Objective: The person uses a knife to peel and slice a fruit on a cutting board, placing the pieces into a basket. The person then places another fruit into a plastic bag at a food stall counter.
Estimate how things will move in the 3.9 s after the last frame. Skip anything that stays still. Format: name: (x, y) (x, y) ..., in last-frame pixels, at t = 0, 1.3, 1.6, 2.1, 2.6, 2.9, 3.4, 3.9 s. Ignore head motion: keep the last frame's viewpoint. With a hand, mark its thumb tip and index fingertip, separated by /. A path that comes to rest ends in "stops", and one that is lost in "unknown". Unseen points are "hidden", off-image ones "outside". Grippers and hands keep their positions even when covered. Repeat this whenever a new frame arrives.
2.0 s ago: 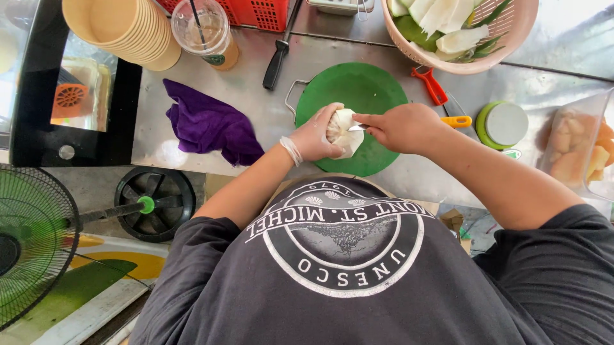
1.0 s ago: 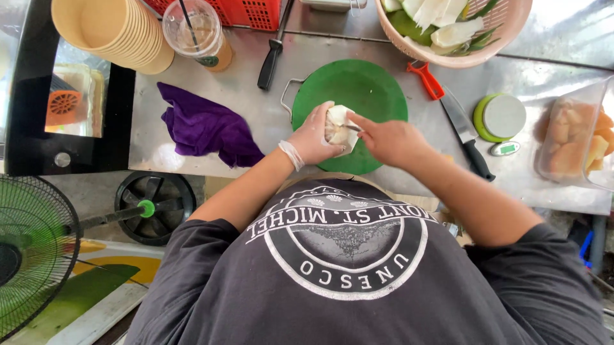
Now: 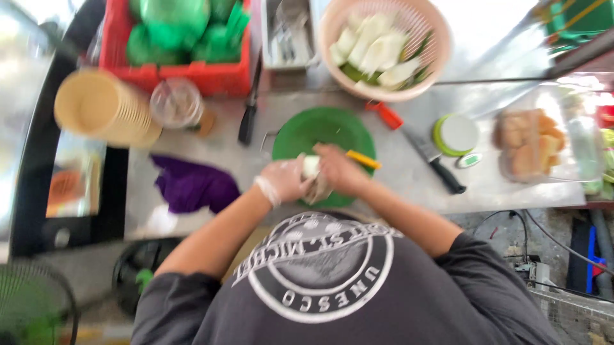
peeled white pomelo: (313, 178) (307, 184) (308, 182) (302, 183) (313, 175) (335, 184) (341, 185) (318, 156)
long strip of white pith: hidden hidden hidden hidden (297, 157) (297, 162) (279, 138) (409, 41)
left hand: (313, 180)/(302, 159) (298, 170)/(290, 173) (299, 163)/(303, 156) (293, 160)/(296, 158) (293, 154)/(285, 158) (286, 147)/(276, 153) (270, 118)/(267, 119) (322, 157)/(321, 125)
right hand: (318, 171)/(318, 148) (308, 208)/(306, 156) (308, 205)/(308, 152) (293, 202)/(305, 159) (311, 196)/(318, 158) (335, 210)/(350, 171) (340, 210)/(354, 179) (316, 175)/(324, 136)

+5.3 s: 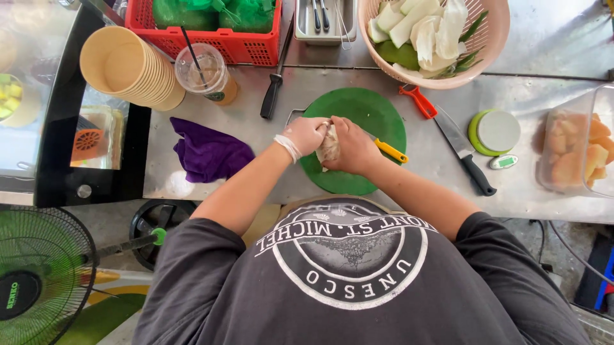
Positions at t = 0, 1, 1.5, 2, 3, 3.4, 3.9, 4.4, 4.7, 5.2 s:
peeled white pomelo: (330, 144) (342, 154) (356, 170) (326, 149) (343, 148) (339, 150) (335, 151) (329, 163) (324, 160) (319, 158)
yellow-handled knife: (377, 143) (377, 143) (377, 143) (365, 137) (406, 126) (397, 132) (372, 163) (377, 123) stops
torn piece of white pith: hidden (342, 136) (310, 131) (411, 35) hidden hidden hidden hidden hidden hidden
left hand: (325, 126)/(328, 123) (341, 139)/(341, 131) (308, 118)/(305, 120) (340, 127)/(350, 110) (350, 162)/(346, 124) (349, 163)/(344, 127) (340, 158)/(333, 125) (325, 153)/(327, 141) (321, 146)/(327, 141) (313, 142)/(316, 136)
right hand: (325, 165)/(335, 118) (334, 166)/(362, 120) (350, 192)/(371, 150) (357, 135)/(363, 116) (371, 138)/(361, 130) (359, 144)/(344, 137) (355, 141)/(348, 130) (325, 186)/(333, 135) stops

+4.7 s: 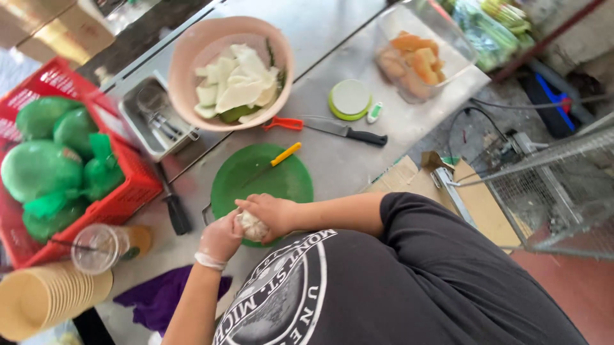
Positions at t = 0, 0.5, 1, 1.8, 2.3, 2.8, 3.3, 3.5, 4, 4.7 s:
peeled white pomelo: (252, 224) (251, 224) (251, 230) (255, 201) (260, 209) (259, 207) (263, 205) (264, 206) (261, 207) (270, 220)
yellow-handled knife: (272, 164) (272, 164) (272, 164) (272, 164) (278, 165) (301, 181) (297, 168) (297, 167) (302, 189) (272, 185)
left hand: (238, 218)/(241, 208) (235, 217)/(236, 209) (232, 216)/(236, 214) (229, 146)/(216, 137) (262, 220)/(246, 191) (273, 215)/(240, 198) (277, 216)/(244, 197) (278, 218)/(244, 198) (276, 215)/(242, 201) (263, 226)/(246, 206)
right hand: (266, 242)/(238, 199) (267, 244)/(241, 202) (251, 254)/(244, 221) (261, 181)/(255, 161) (276, 171)/(265, 158) (280, 196)/(266, 190) (277, 192)/(271, 190) (278, 193)/(275, 191) (277, 205)/(258, 196) (261, 194)/(254, 177)

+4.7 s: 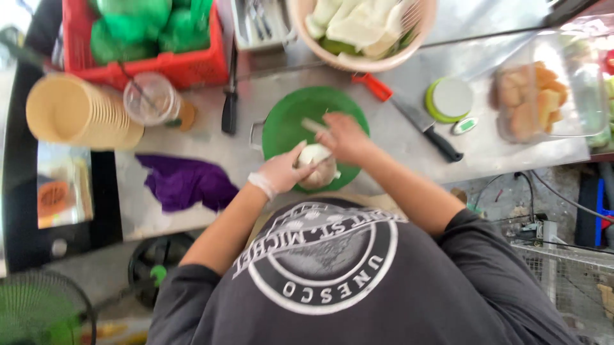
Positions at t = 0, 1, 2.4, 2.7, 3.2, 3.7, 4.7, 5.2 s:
peeled white pomelo: (316, 166) (304, 164) (308, 153) (310, 151) (311, 151) (310, 150) (315, 156) (308, 151)
yellow-handled knife: (334, 135) (344, 135) (342, 116) (361, 150) (369, 141) (355, 152) (316, 125) (316, 125)
left hand: (311, 168)/(303, 140) (296, 140)/(296, 141) (312, 174)/(302, 128) (315, 167)/(304, 127) (317, 167)/(306, 127) (320, 161)/(301, 128) (312, 154)/(316, 133) (301, 130)/(301, 132)
right hand: (320, 138)/(323, 118) (299, 182)/(306, 125) (338, 122)/(331, 104) (347, 154)/(332, 142) (343, 154)/(326, 140) (329, 149)/(313, 133) (308, 181)/(317, 118) (308, 180)/(314, 118)

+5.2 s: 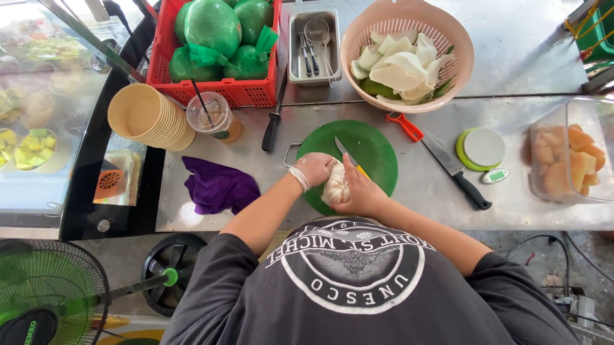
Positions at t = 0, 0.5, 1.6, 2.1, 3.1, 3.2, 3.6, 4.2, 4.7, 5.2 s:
peeled white pomelo: (337, 185) (337, 179) (335, 170) (337, 174) (338, 178) (337, 173) (339, 177) (340, 174) stops
yellow-handled knife: (352, 161) (352, 161) (360, 171) (383, 178) (380, 188) (375, 190) (385, 187) (379, 185) (369, 190) (374, 173)
left hand: (334, 165)/(332, 167) (327, 160)/(326, 163) (336, 191)/(326, 158) (341, 197)/(327, 154) (348, 190)/(329, 155) stops
right hand: (335, 210)/(348, 156) (324, 196)/(330, 143) (358, 168)/(357, 153) (372, 168)/(369, 159) (358, 183)/(347, 163) (354, 180)/(345, 161) (357, 181)/(348, 161) (357, 176)/(348, 158) (352, 172)/(345, 156) (357, 159)/(350, 147)

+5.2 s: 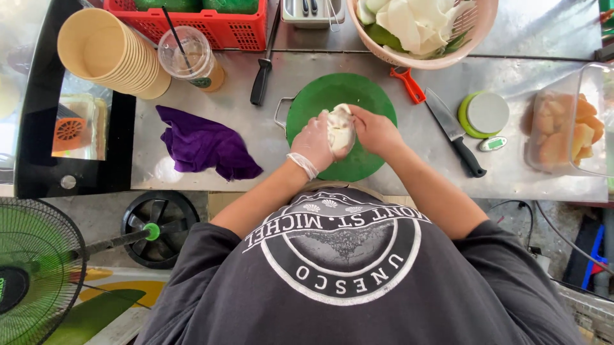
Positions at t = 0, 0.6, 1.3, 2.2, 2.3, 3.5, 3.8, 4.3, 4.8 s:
peeled white pomelo: (339, 133) (335, 134) (343, 146) (339, 145) (339, 141) stops
yellow-handled knife: (376, 137) (448, 90) (398, 161) (368, 171) (369, 169) (393, 145) (371, 156) (380, 151) (388, 143)
left hand: (345, 153)/(325, 112) (336, 158)/(327, 107) (351, 171)/(341, 122) (350, 161)/(331, 122) (349, 164)/(329, 122) (340, 163)/(321, 125) (341, 160)/(319, 126) (341, 163)/(320, 128) (339, 166)/(322, 130)
right hand: (356, 119)/(350, 105) (421, 71)/(429, 48) (368, 159)/(355, 135) (355, 140)/(352, 128) (357, 137)/(354, 131) (355, 144)/(338, 122) (347, 138)/(337, 121) (353, 137)/(348, 119) (368, 120)/(361, 109)

